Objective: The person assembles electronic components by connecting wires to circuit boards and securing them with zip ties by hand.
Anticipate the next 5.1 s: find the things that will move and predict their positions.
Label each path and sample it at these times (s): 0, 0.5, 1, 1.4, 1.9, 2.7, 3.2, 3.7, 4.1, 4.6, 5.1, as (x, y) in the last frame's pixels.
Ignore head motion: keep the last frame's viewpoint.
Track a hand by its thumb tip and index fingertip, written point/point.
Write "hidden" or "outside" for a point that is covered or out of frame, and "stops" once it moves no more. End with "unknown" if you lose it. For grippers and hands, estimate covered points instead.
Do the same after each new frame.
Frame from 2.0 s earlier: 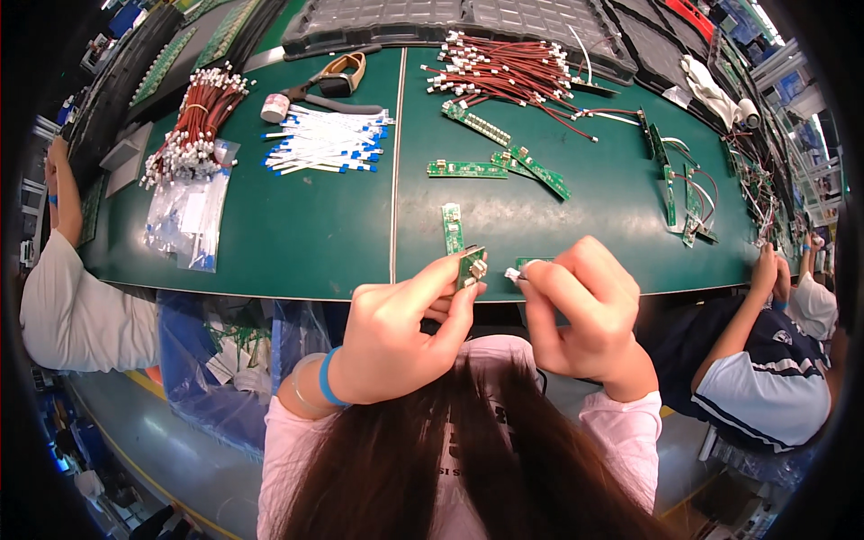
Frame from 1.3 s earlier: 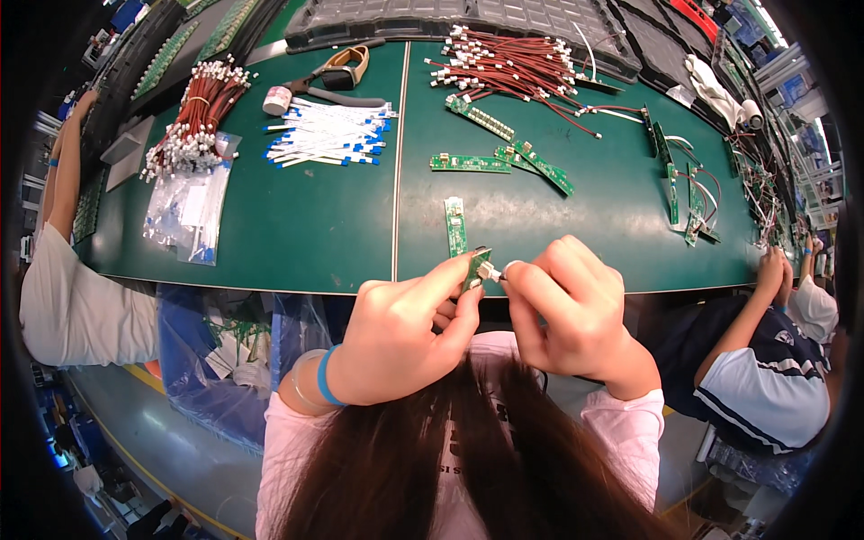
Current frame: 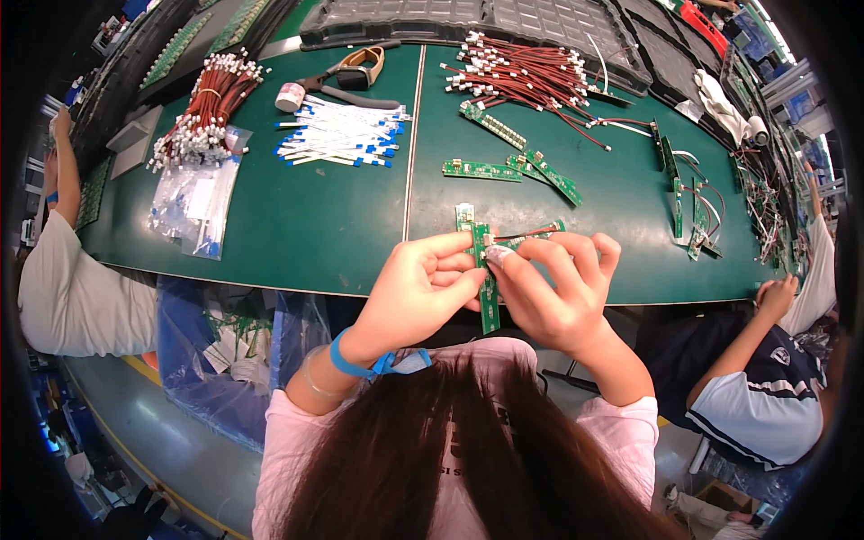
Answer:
narrow green circuit board: (486, 277) (487, 280) (432, 273) (396, 227) (380, 199) (429, 231) (460, 232) (470, 233) (442, 226) (437, 238) (433, 243)
green circuit board with red wire and white ribbon cable: (529, 240) (523, 263) (486, 370) (493, 389) (468, 364) (467, 259) (485, 244) (493, 246) (502, 233) (514, 214) (505, 217)
left hand: (484, 270)/(496, 238) (482, 280)/(502, 242) (432, 273)/(460, 247) (400, 226)/(411, 201) (379, 197)/(383, 167) (430, 225)/(441, 215) (471, 229)/(470, 224) (482, 242)/(479, 241) (447, 241)/(458, 217) (444, 258)/(451, 227) (440, 261)/(446, 233)
right hand: (513, 265)/(514, 257) (553, 266)/(559, 242) (490, 331)/(446, 328) (509, 380)/(484, 384) (491, 376)/(462, 366) (477, 278)/(495, 263) (461, 317)/(439, 294) (435, 317)/(424, 310) (475, 270)/(475, 263) (473, 260)/(476, 247) (467, 262)/(472, 251)

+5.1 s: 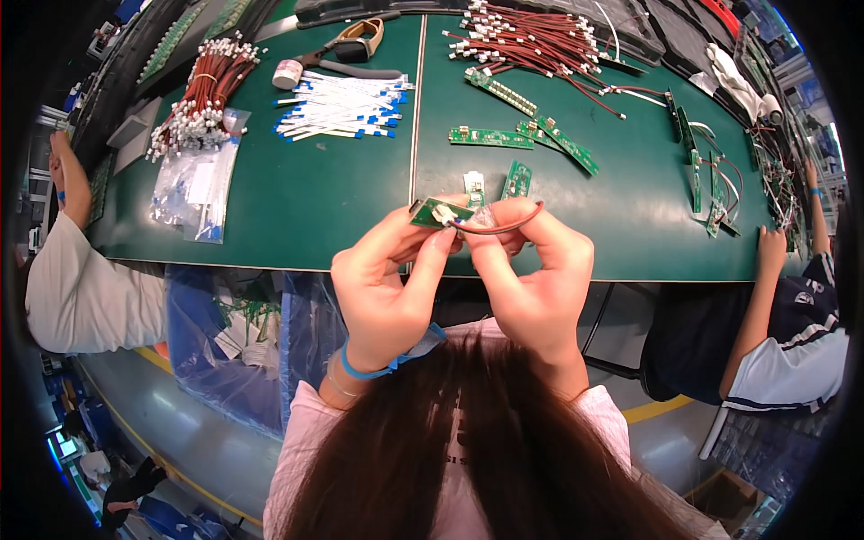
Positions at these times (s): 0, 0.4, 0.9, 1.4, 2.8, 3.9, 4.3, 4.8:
narrow green circuit board: (439, 213) (445, 220) (453, 197) (657, 175) hidden hidden hidden hidden
green circuit board with red wire and white ribbon cable: (516, 185) (509, 184) (513, 249) (668, 234) hidden hidden hidden hidden
narrow green circuit board: (474, 193) (474, 193) (474, 193) (474, 193) (480, 197) (488, 212) stops
green circuit board with red wire and white ribbon cable: (672, 115) (672, 115) (672, 115) (672, 115) hidden (573, 207) (559, 235) (537, 275)
left hand: (447, 233)/(452, 203) (440, 235)/(444, 210) (439, 192)/(450, 182) (485, 197)/(469, 161) (481, 197)/(476, 185) (483, 212)/(492, 179) (485, 226)/(492, 186) (481, 230)/(491, 192)
right hand: (476, 234)/(480, 222) (476, 240)/(482, 227) (519, 247)/(560, 215) (688, 197)/(690, 202) (628, 92)/(628, 82) (553, 183)/(550, 174) (532, 213)/(533, 212) (529, 224)/(526, 233)

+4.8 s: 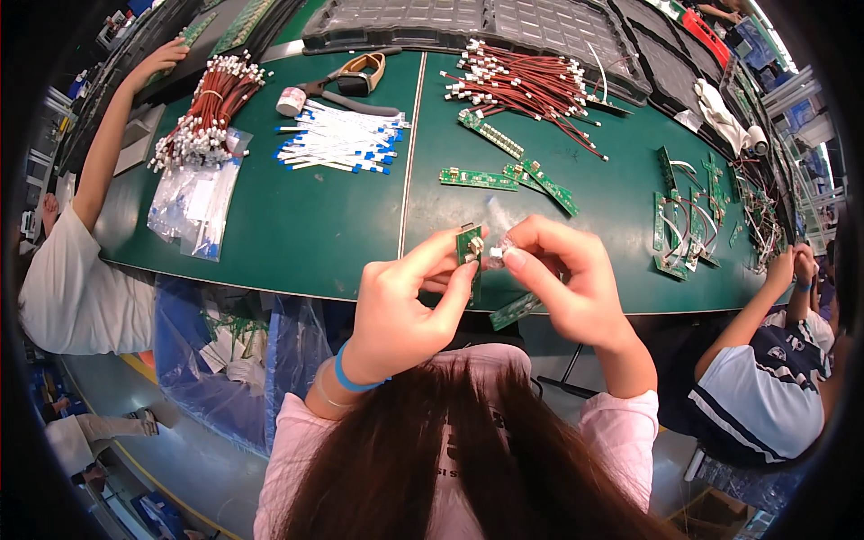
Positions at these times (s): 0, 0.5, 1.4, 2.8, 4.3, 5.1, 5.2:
narrow green circuit board: (470, 256) (471, 262) (471, 268) (465, 274) (357, 220) (358, 187) (300, 145)
green circuit board with red wire and white ribbon cable: (516, 309) (506, 294) hidden (511, 234) (465, 203) (420, 209) (367, 171)
left hand: (466, 267)/(476, 232) (466, 278)/(474, 244) (473, 293)/(473, 259) (466, 270)/(474, 255) (364, 212)/(373, 186) (366, 180)/(372, 160) (315, 141)/(326, 126)
right hand: (510, 263)/(507, 271) (517, 273)/(518, 268) (515, 283)/(523, 290) (490, 265)/(489, 250) (472, 232)/(468, 218) (449, 229)/(452, 206) (603, 263)/(590, 188)

